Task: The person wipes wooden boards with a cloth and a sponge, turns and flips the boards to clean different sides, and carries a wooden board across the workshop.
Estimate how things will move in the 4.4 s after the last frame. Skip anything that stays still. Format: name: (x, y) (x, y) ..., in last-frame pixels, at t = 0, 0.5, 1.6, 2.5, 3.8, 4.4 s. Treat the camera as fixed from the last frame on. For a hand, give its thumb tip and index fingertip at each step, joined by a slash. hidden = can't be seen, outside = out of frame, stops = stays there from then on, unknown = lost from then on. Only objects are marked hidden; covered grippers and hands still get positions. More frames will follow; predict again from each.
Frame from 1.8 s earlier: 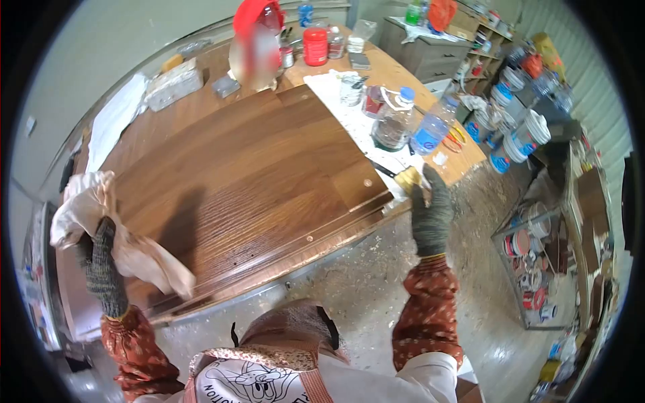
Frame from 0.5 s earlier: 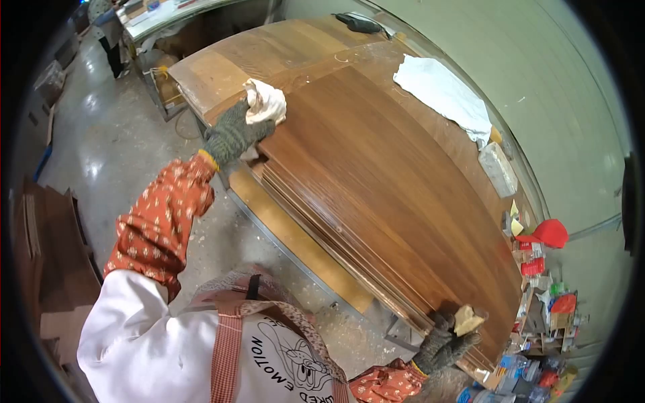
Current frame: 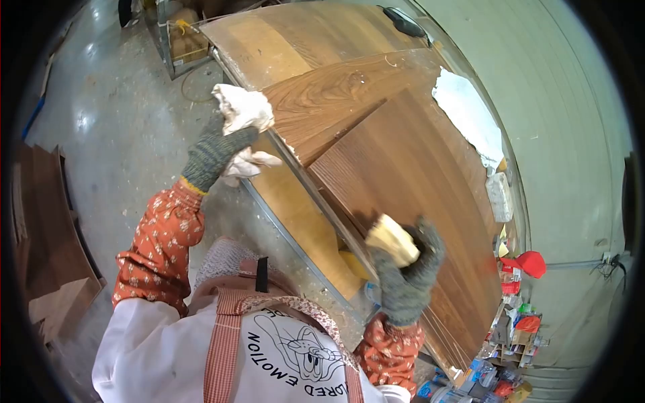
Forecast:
stained white cloth: (245, 119) (195, 172) (224, 156) (419, 282) (395, 255) (422, 300)
yellow sanding sponge: (393, 240) (314, 186) (417, 313) (432, 312) (447, 350) (446, 358)
left hand: (250, 136)/(245, 123) (187, 168)/(196, 169) (212, 154)/(223, 137) (416, 282)/(420, 285) (381, 258)/(409, 253) (406, 302)/(430, 300)
right hand: (375, 253)/(420, 228) (309, 199)/(326, 163) (413, 318)/(434, 310) (433, 315)/(433, 312) (445, 353)/(453, 347) (442, 363)/(449, 356)

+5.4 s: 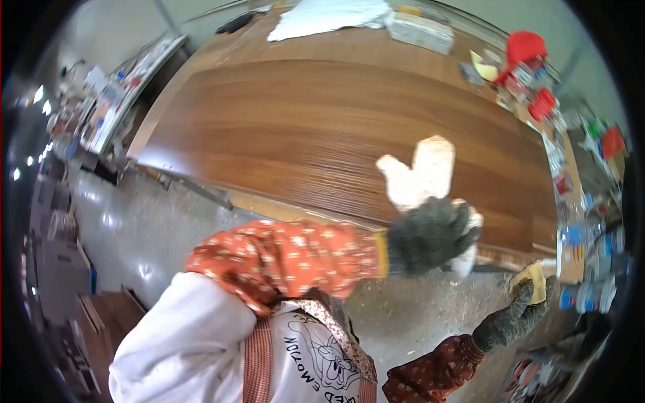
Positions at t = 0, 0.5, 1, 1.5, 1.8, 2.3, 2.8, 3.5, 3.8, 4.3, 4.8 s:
stained white cloth: (428, 186) (196, 166) (174, 156) (196, 224) (172, 228) (199, 161) (170, 159) (357, 239) (252, 166) (370, 212) (349, 174)
yellow sanding sponge: (530, 281) (501, 191) (334, 196) (180, 168) (153, 155) (403, 119) (458, 172) (549, 263) (548, 267) (559, 239) (578, 242)
left hand: (455, 238)/(476, 218) (215, 176)/(221, 150) (176, 168)/(169, 144) (198, 221)/(194, 219) (179, 227)/(177, 225) (204, 165)/(204, 146) (174, 169)/(169, 150) (329, 238)/(333, 201) (251, 183)/(251, 155) (363, 223)/(368, 199) (341, 198)/(351, 166)
right hand: (530, 285)/(544, 281) (510, 191)/(511, 181) (335, 208)/(340, 175) (187, 172)/(176, 162) (153, 161)/(148, 147) (403, 117)/(409, 108) (466, 174)/(466, 160) (558, 273)/(556, 251) (555, 275)/(553, 256) (569, 249)/(565, 225) (585, 251)/(582, 231)

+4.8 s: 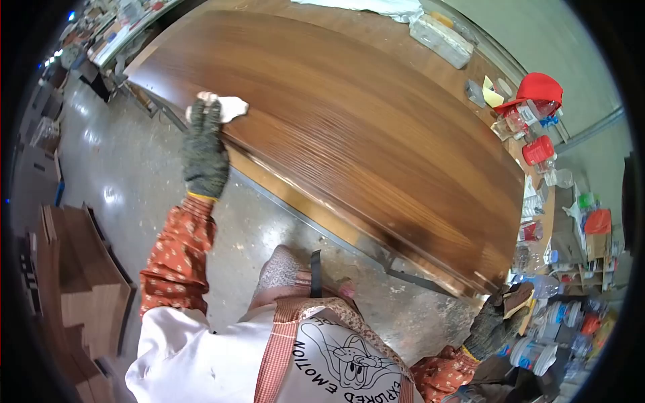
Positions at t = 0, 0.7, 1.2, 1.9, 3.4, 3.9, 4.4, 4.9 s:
stained white cloth: (222, 107) (412, 220) (474, 253) (299, 119) (493, 241) (445, 197) (465, 294) (239, 222)
yellow sanding sponge: (518, 300) (527, 304) (518, 299) (521, 296) (518, 296) (524, 299) (525, 267) (532, 224)
left hand: (213, 130)/(221, 97) (404, 235)/(400, 192) (465, 273)/(467, 230) (322, 178)/(282, 112) (475, 267)/(491, 224) (445, 227)/(443, 182) (448, 295)/(474, 273) (242, 231)/(235, 216)
right hand: (524, 316)/(529, 288) (536, 314)/(535, 297) (514, 303)/(523, 293) (520, 301)/(526, 290) (530, 310)/(525, 289) (531, 308)/(532, 294) (528, 271)/(539, 266) (535, 228)/(536, 224)

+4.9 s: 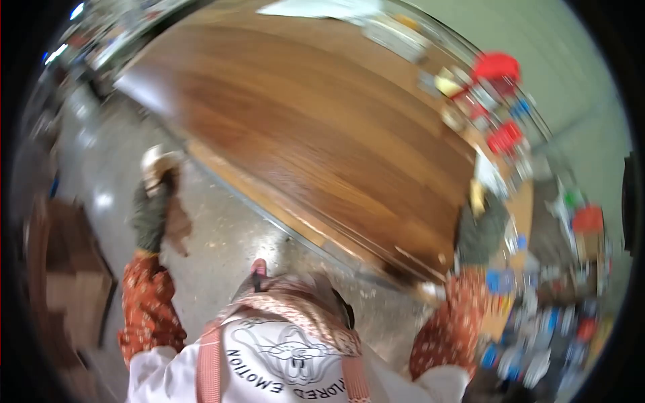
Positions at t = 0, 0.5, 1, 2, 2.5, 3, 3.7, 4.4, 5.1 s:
stained white cloth: (163, 176) (172, 76) (200, 86) (198, 84) (197, 84) (196, 83) (200, 85) (206, 88) (205, 88)
yellow sanding sponge: (477, 195) (483, 207) stops
thin black scraper blade: (453, 263) (453, 263) (457, 249) (418, 240) (384, 231) (357, 223) (321, 208) (245, 155) (247, 155)
left hand: (162, 182)/(163, 173) (179, 87)/(174, 69) (207, 100)/(201, 92) (203, 101)/(191, 93) (207, 99)/(195, 91) (205, 101)/(195, 95) (208, 107)/(193, 94) (210, 110)/(195, 90) (212, 108)/(197, 91)
right hand: (478, 196)/(480, 192) (477, 258)/(487, 246) (458, 256)/(458, 254) (472, 256)/(476, 252) (395, 251)/(395, 224) (365, 260)/(374, 222) (326, 243)/(334, 201) (249, 186)/(250, 157) (244, 183)/(256, 166)

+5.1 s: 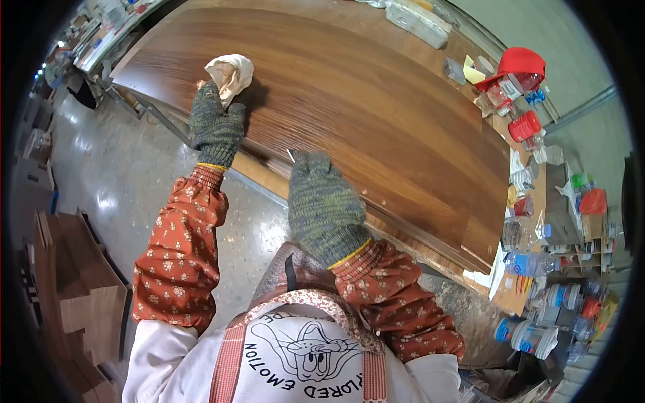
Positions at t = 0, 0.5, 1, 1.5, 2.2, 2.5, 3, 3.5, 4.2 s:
stained white cloth: (229, 77) (262, 100) (254, 148) (443, 170) (506, 261) (517, 277) (522, 285) (334, 166) (155, 91)
small clear bottle with blue label: (531, 264) (531, 264) (531, 264) (531, 264) (537, 280) (546, 289) (527, 284) (530, 266) (531, 263)
thin black scraper blade: (292, 155) (390, 169) (458, 222) (495, 256) (495, 256) hidden hidden hidden hidden
left hand: (239, 99)/(219, 81) (270, 127)/(251, 103) (235, 138)/(247, 125) (448, 141)/(450, 147) (516, 272)/(513, 245) (504, 294)/(520, 292) (533, 279)/(532, 272) (380, 196)/(337, 152) (153, 106)/(155, 82)
right hand: (298, 190)/(310, 169) (401, 200)/(401, 176) (502, 258)/(511, 247) (516, 276)/(531, 285) (540, 295)/(561, 275) (545, 297)/(551, 275) (507, 287)/(526, 277) (511, 261)/(525, 256) (458, 179)/(472, 163)

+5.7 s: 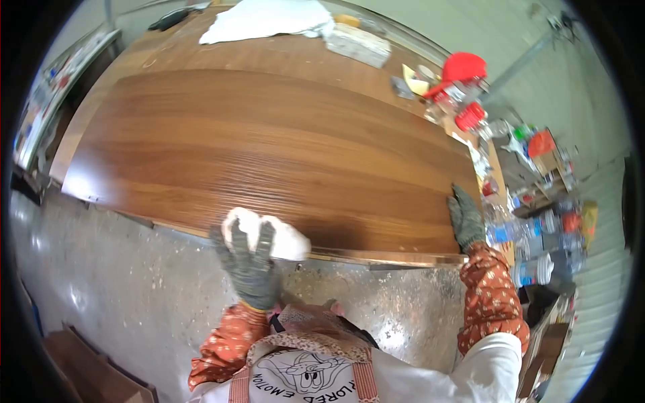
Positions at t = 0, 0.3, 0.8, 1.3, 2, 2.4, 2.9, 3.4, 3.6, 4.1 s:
stained white cloth: (262, 233) (197, 198) (446, 298) (336, 352) (240, 394) (209, 396) (229, 385) (282, 384) (284, 379) (260, 368)
yellow sanding sponge: (478, 185) (478, 185) (478, 185) (478, 185) hidden hidden hidden (423, 301) (412, 346) (287, 378)
long brown wooden board: (257, 156) (299, 168) (279, 168) (319, 210) (274, 203) (277, 199) (299, 241) (342, 313) (341, 309) (333, 327)
left hand: (259, 251)/(268, 222) (195, 219)/(197, 192) (444, 306)/(454, 289) (366, 338)/(331, 319) (204, 396)/(194, 375) (205, 399)/(201, 379) (206, 391)/(199, 375) (278, 381)/(269, 356) (280, 377)/(271, 349) (246, 368)/(237, 349)
right hand: (452, 202)/(457, 188) (434, 233)/(444, 208) (412, 136)/(412, 122) (438, 219)/(441, 199) (484, 192)/(484, 185) (471, 175)/(472, 163) (487, 152)/(482, 137) (442, 294)/(424, 256) (425, 347)/(414, 309) (295, 373)/(274, 374)

